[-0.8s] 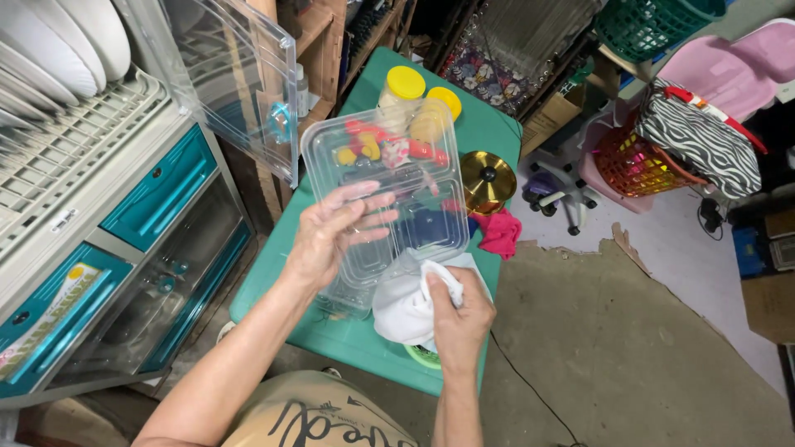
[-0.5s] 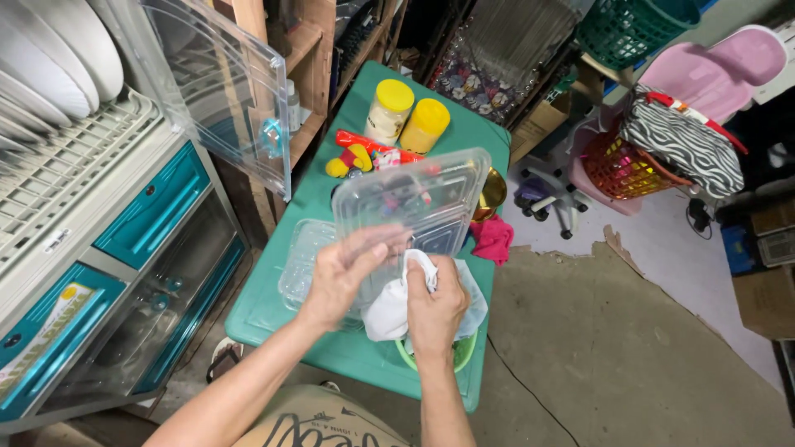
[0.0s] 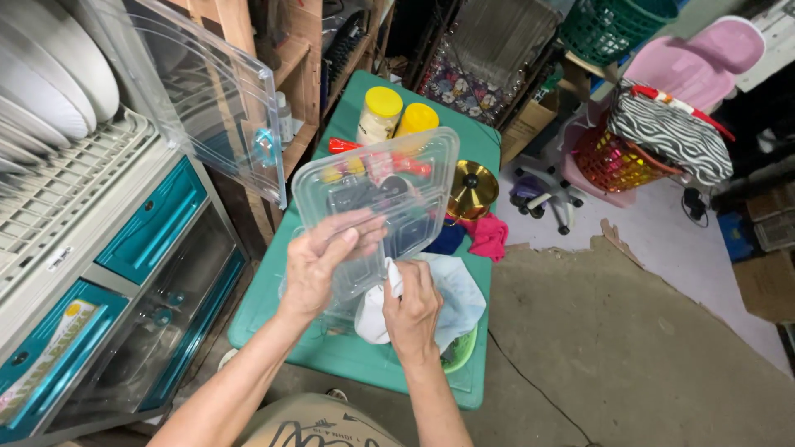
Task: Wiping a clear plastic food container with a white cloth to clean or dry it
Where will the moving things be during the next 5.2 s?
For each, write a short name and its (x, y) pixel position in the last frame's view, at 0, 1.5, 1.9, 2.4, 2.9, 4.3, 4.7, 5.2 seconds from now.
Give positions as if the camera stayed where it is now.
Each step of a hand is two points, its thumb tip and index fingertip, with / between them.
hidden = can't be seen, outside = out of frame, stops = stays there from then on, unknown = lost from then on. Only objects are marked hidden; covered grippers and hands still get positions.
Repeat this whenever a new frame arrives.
clear plastic divided food container: (373, 209) (349, 174) (381, 187) (387, 190) (391, 192) (342, 166) (342, 184) (346, 172)
white cloth: (378, 308) (396, 299) (389, 305) (401, 305) (379, 317) (402, 305) (394, 308) (386, 315)
left hand: (351, 235)/(365, 214) (319, 202)/(333, 182) (359, 210)/(357, 183) (368, 212)/(365, 185) (377, 218)/(373, 191) (327, 210)/(318, 178) (320, 207)/(312, 180) (332, 208)/(323, 179)
right hand: (392, 275)/(399, 264) (420, 273)/(422, 267) (408, 285)/(408, 270) (417, 284)/(416, 272) (384, 304)/(382, 296) (420, 274)/(417, 252) (407, 281)/(407, 247) (392, 293)/(390, 266)

